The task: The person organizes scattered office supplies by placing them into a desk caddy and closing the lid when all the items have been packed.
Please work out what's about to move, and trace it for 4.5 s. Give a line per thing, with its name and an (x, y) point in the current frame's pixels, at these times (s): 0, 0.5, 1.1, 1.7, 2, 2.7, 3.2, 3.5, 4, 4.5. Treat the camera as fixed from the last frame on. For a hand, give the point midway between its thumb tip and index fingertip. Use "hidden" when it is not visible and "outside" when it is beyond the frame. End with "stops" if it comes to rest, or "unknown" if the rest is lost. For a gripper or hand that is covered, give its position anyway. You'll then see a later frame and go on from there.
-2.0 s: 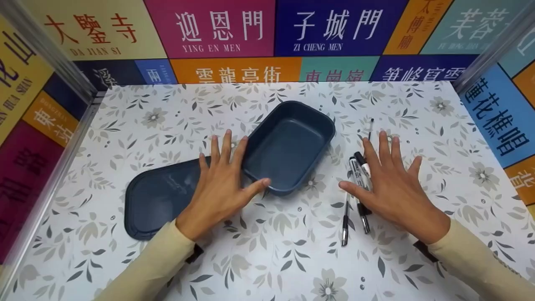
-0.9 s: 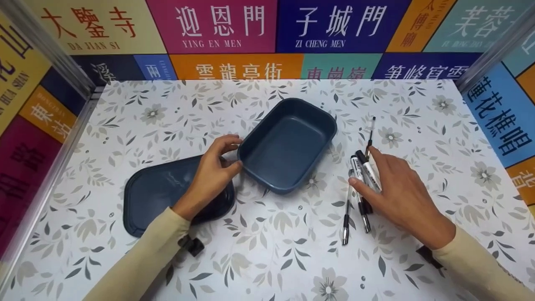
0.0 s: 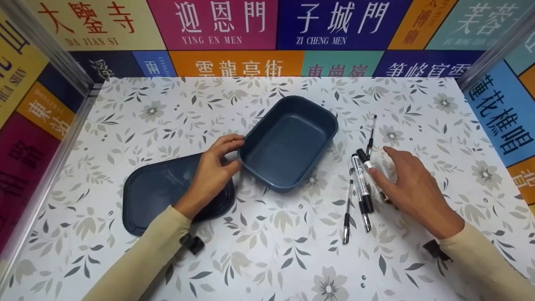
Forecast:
clear gel pen with black grip: (371, 136) (371, 136) (371, 136) (371, 136) (371, 136) (372, 135) (375, 136) (376, 136) (379, 128) (367, 129)
right hand: (383, 154) (382, 142) (381, 133) (379, 133) (379, 132) (377, 135) (379, 137) (379, 138) (384, 129) (371, 126)

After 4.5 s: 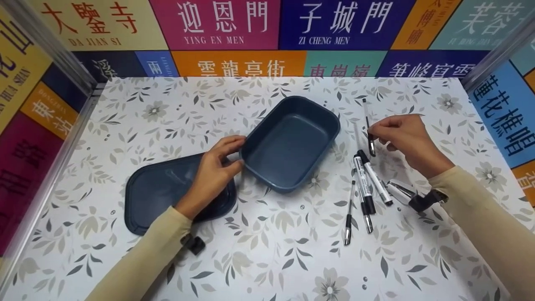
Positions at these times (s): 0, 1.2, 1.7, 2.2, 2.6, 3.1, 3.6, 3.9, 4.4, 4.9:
clear gel pen with black grip: (369, 130) (329, 136) (321, 133) (310, 128) (303, 129) (296, 130) (292, 127) (286, 129) (284, 134) (296, 156)
right hand: (373, 127) (336, 135) (326, 132) (316, 129) (308, 129) (303, 130) (297, 127) (293, 129) (289, 134) (294, 128)

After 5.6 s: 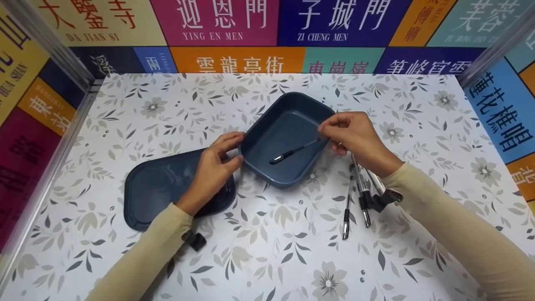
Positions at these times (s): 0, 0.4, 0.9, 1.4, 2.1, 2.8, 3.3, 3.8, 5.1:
right hand: (325, 128) (337, 132) (358, 136) (368, 142) (384, 150) (394, 161) (404, 167) (405, 175) (403, 184)

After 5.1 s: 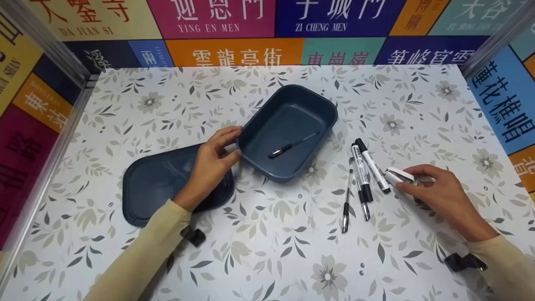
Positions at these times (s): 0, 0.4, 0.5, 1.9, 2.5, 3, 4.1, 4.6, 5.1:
small white stapler: (399, 178) (404, 175) (404, 175) (393, 156) (374, 144) (363, 137) (331, 128) (326, 126) (321, 124)
right hand: (404, 176) (408, 174) (410, 174) (398, 155) (379, 143) (368, 136) (337, 125) (331, 123) (327, 122)

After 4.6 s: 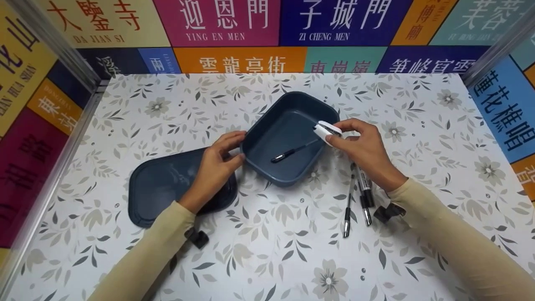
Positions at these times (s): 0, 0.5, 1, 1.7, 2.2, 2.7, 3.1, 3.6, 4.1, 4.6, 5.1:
small white stapler: (328, 132) (323, 130) (316, 127) (308, 123) (304, 121) (298, 121) (294, 136) (291, 146) stops
right hand: (333, 129) (329, 128) (323, 125) (315, 121) (311, 118) (305, 117) (303, 115) (305, 115) (323, 115) (341, 118) (358, 127)

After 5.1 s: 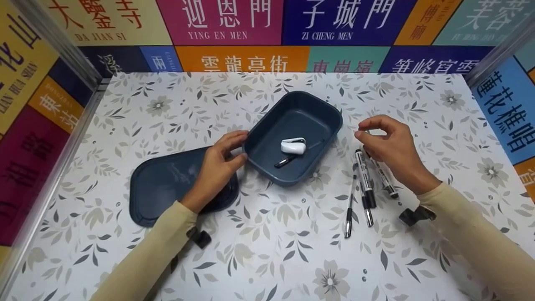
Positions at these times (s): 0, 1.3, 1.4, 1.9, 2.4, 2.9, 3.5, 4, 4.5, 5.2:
right hand: (361, 128) (389, 144) (390, 146) (389, 153) (389, 156) (388, 161) (389, 163) (385, 165) stops

